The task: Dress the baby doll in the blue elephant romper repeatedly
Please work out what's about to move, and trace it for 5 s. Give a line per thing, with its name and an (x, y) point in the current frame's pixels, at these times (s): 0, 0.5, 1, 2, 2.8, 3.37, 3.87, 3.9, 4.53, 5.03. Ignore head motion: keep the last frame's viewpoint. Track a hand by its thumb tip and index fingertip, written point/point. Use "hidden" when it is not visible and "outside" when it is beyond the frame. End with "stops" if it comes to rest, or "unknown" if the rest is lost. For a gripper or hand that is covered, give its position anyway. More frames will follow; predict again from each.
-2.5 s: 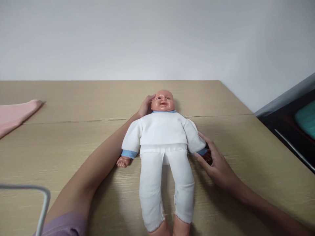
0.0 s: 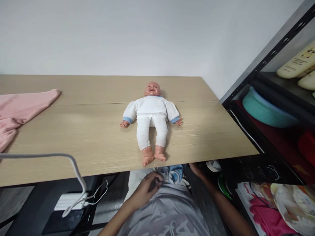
blue elephant romper: (172, 174) (167, 177) (177, 207) (147, 106) (150, 106) (151, 101) (147, 104) (147, 104) (148, 108) (153, 99)
left hand: (160, 183)/(162, 182) (162, 193)/(167, 189) (157, 169)/(165, 145) (149, 62)/(148, 64) (138, 75)/(145, 74) (139, 88)/(140, 87) (144, 104)/(146, 98) (143, 106)/(145, 100) (133, 112)/(136, 105) (137, 99)/(146, 101)
right hand: (186, 155)/(182, 154) (171, 179)/(172, 180) (186, 178)/(184, 190) (151, 97)/(156, 58) (154, 82)/(158, 79) (160, 77)/(165, 68) (159, 106)/(159, 98) (159, 103)/(156, 93) (159, 107)/(148, 93) (164, 100)/(150, 93)

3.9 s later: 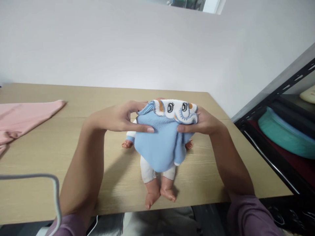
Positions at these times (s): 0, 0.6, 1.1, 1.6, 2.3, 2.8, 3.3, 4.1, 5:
blue elephant romper: (161, 134) (162, 139) (169, 128) (166, 126) (168, 184) (163, 175) (160, 172) (160, 175) (161, 161)
left hand: (155, 134)/(157, 126) (144, 144)/(145, 130) (150, 128)/(157, 125) (157, 124)/(148, 126) (152, 172)/(151, 170) (152, 169)/(152, 167) (148, 168)/(147, 166) (145, 176)/(143, 165) (141, 165)/(144, 155)
right hand: (175, 131)/(170, 117) (175, 136)/(160, 115) (182, 130)/(163, 116) unknown

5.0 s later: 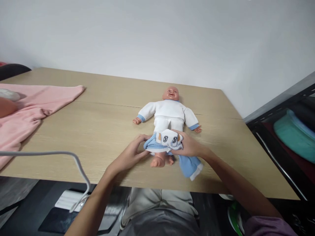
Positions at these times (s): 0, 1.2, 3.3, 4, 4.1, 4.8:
blue elephant romper: (170, 148) (176, 151) (176, 145) (175, 140) (175, 140) (179, 142)
left hand: (151, 149)/(154, 142) (178, 141)/(180, 132) (173, 139)/(179, 139) (173, 141)/(179, 141) (172, 141)/(178, 140) (184, 140)/(186, 140)
right hand: (168, 154)/(163, 137) (183, 143)/(179, 142) (189, 144)/(182, 138) (188, 144)/(182, 146) (190, 139)/(185, 145) (188, 145)/(188, 135)

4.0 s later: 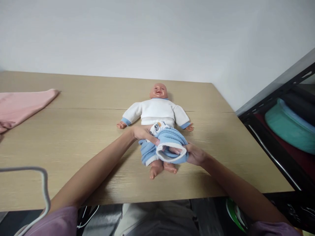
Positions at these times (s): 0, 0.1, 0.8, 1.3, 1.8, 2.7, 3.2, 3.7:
blue elephant romper: (163, 144) (164, 144) (168, 145) (171, 162) (172, 163) (169, 157) (165, 156) (161, 145)
left hand: (160, 147)/(168, 144) (160, 147)/(168, 143) (173, 144)/(176, 143) (165, 163)/(164, 159) (170, 165)/(169, 154) (166, 164)/(170, 148) (167, 162)/(166, 152) (150, 140)/(152, 133)
right hand: (178, 148)/(173, 150) (179, 142)/(175, 149) (178, 148)/(179, 137) (185, 171)/(187, 166) (183, 168)/(184, 161) (178, 168)/(183, 149) (182, 165)/(180, 156) (181, 129)/(180, 131)

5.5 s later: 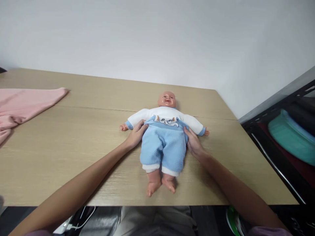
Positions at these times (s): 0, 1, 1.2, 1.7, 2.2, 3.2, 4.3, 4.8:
left hand: (150, 124)/(148, 128) (154, 117)/(153, 119) (152, 122)/(150, 124) (150, 118)/(151, 120) (146, 116)/(147, 118) (140, 127)/(140, 123) unknown
right hand: (184, 125)/(181, 122) (178, 120)/(180, 124) (180, 126)/(183, 133) (183, 123)/(181, 121) (179, 118)/(182, 117) (152, 113)/(141, 108) (152, 112)/(157, 115) (157, 109)/(160, 113)

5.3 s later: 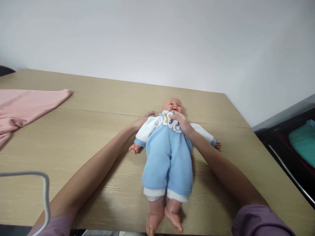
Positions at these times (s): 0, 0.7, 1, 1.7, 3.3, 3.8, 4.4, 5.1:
left hand: (158, 112)/(157, 114) (155, 126)/(157, 121) (159, 117)/(159, 116) (192, 129)/(191, 125) (190, 125)/(184, 125) (182, 121)/(184, 119) (177, 122)/(182, 120) (194, 139)/(188, 137)
right hand: (167, 115)/(171, 118) (180, 125)/(186, 127) (202, 144)/(202, 133) (193, 131)/(197, 122) (196, 127)/(196, 131) unknown

